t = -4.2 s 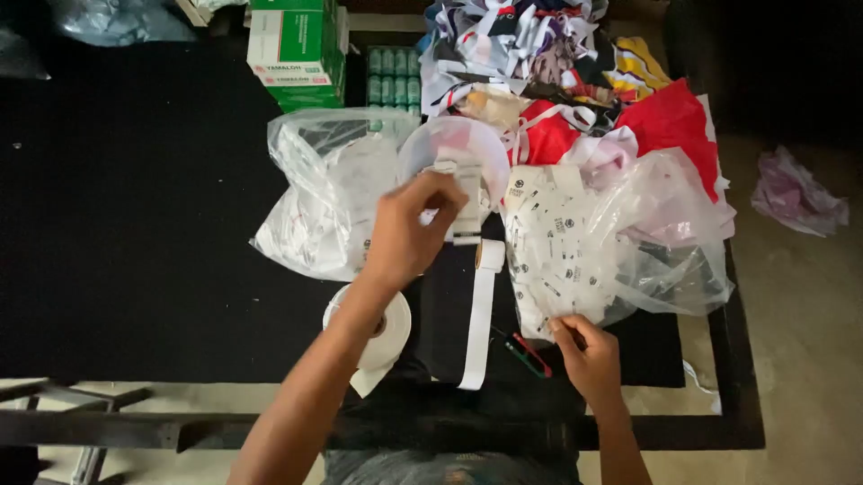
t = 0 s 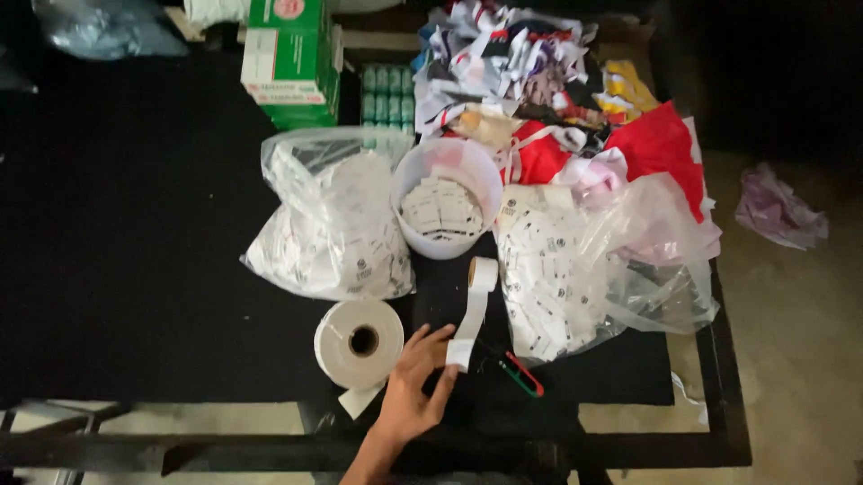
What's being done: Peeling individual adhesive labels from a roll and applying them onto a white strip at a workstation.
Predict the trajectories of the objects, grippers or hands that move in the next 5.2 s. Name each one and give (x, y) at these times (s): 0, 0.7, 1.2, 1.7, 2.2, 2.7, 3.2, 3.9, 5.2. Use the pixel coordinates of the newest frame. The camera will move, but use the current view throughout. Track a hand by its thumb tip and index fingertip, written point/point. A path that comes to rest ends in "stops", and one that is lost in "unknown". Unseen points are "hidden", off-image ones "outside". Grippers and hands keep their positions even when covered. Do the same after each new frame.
left hand: (455, 370)/(463, 366) (456, 362)/(449, 357) (464, 366)/(451, 349) (460, 365)/(454, 355) (461, 361)/(459, 347) (461, 361)/(464, 350) stops

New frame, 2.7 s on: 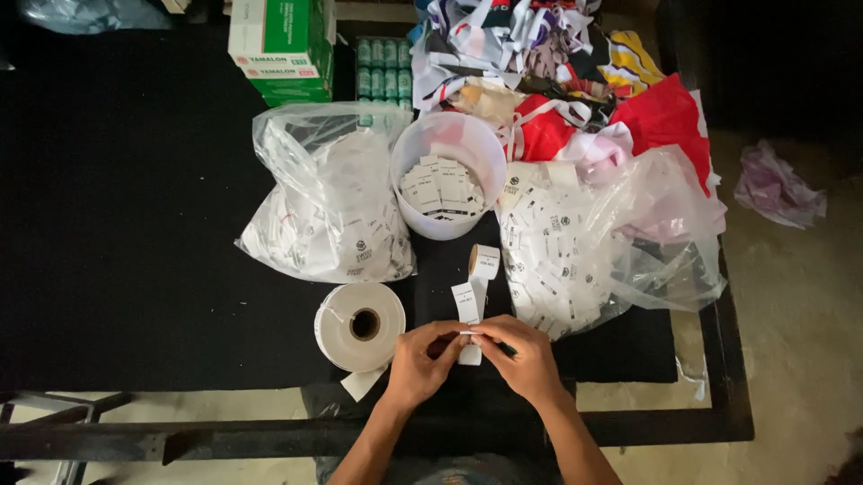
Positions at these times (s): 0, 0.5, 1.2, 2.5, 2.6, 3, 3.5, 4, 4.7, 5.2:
red and green thread snips: (507, 349) (507, 349) (507, 349) (507, 349) (507, 349) (507, 349) (507, 349) (507, 349) (510, 331) (508, 324)
right hand: (474, 340)/(470, 327) (473, 341)/(469, 329) (474, 341)/(471, 331) (473, 342)/(469, 331) (474, 341)/(471, 333) (475, 341)/(470, 334) (477, 341)/(474, 339) (480, 340)/(480, 340) (508, 339)/(506, 319) (514, 322)/(499, 311)

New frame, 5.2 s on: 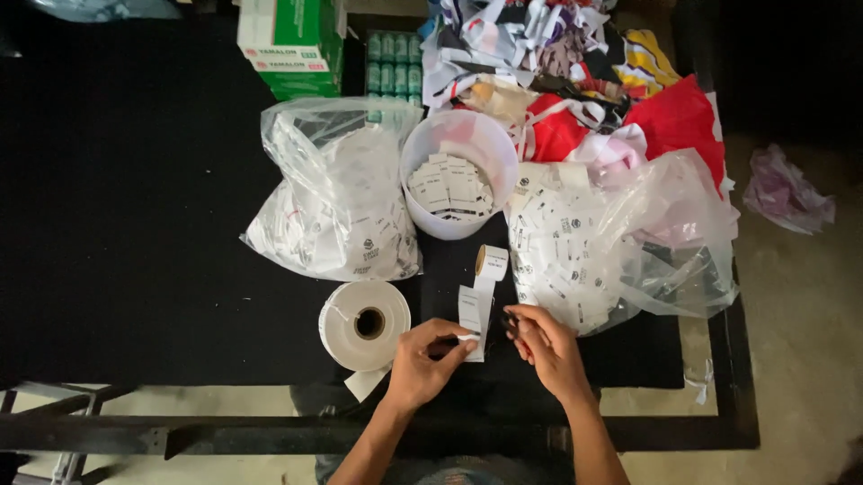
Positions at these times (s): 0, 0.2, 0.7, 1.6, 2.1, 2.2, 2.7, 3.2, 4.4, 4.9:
red and green thread snips: (515, 327) (514, 329) (508, 347) (499, 347) stops
left hand: (474, 343)/(468, 336) (473, 344)/(468, 335) (471, 341)/(474, 333) (474, 351)/(477, 339) (475, 352)/(480, 339) (476, 352)/(480, 338) stops
right hand: (520, 325)/(504, 313) (501, 341)/(499, 314) (498, 358)/(488, 351) (492, 355)/(483, 353) (492, 352)/(484, 356) stops

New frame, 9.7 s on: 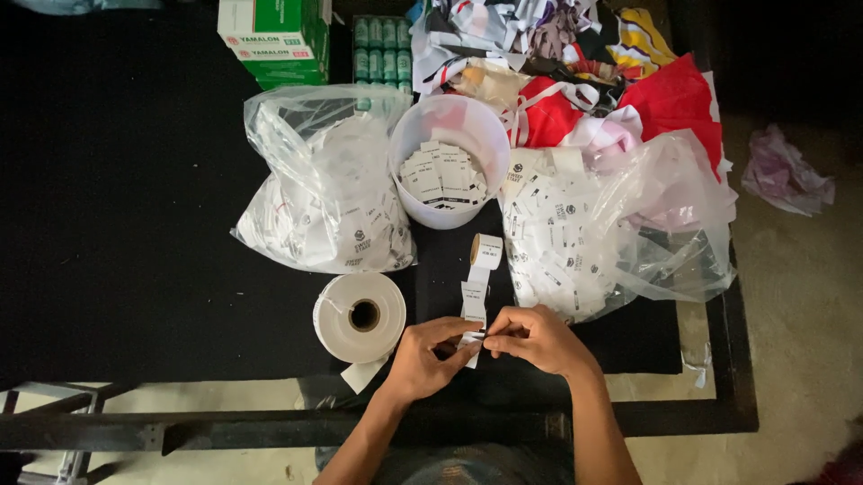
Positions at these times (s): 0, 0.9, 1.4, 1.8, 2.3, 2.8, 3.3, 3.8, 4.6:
right hand: (484, 343)/(489, 347) (482, 341)/(493, 335) (482, 342)/(496, 337) (481, 344)/(497, 339) (481, 344)/(496, 338) (481, 346)/(495, 338) (481, 345)/(496, 339) (480, 345)/(497, 341) (479, 345)/(513, 337)

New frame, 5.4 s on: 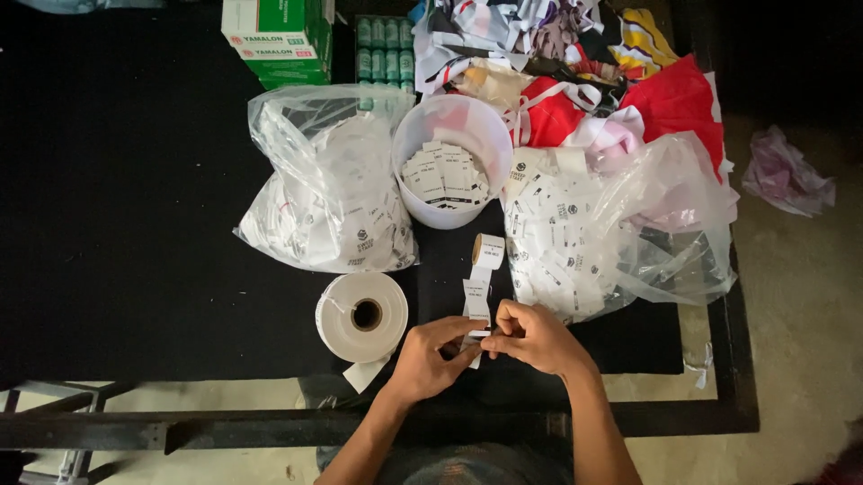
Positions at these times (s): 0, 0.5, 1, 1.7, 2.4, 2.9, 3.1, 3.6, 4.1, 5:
red and green thread snips: (498, 331) (497, 331) (510, 322) (497, 339) (511, 321) (513, 322) (513, 321) (516, 315) (512, 317) (508, 319)
single white printed label: hidden (473, 297) (459, 288) (449, 326) (460, 326) (462, 319) (463, 316) (455, 312) (452, 316) (445, 324)
left hand: (478, 348)/(486, 325) (473, 341)/(482, 320) (471, 345)/(477, 304) (452, 335)/(434, 290) (470, 340)/(454, 303) (458, 330)/(433, 289) (457, 327)/(437, 290) (453, 326)/(433, 288) (465, 332)/(443, 287) (464, 330)/(461, 329)
right hand: (481, 342)/(515, 336) (483, 345)/(512, 338) (490, 339)/(487, 322) (472, 346)/(478, 350) (484, 328)/(486, 324) (486, 330)/(489, 318) (486, 329)/(486, 315) (484, 319)/(486, 307) (482, 325)/(481, 314) (480, 331)/(477, 312)

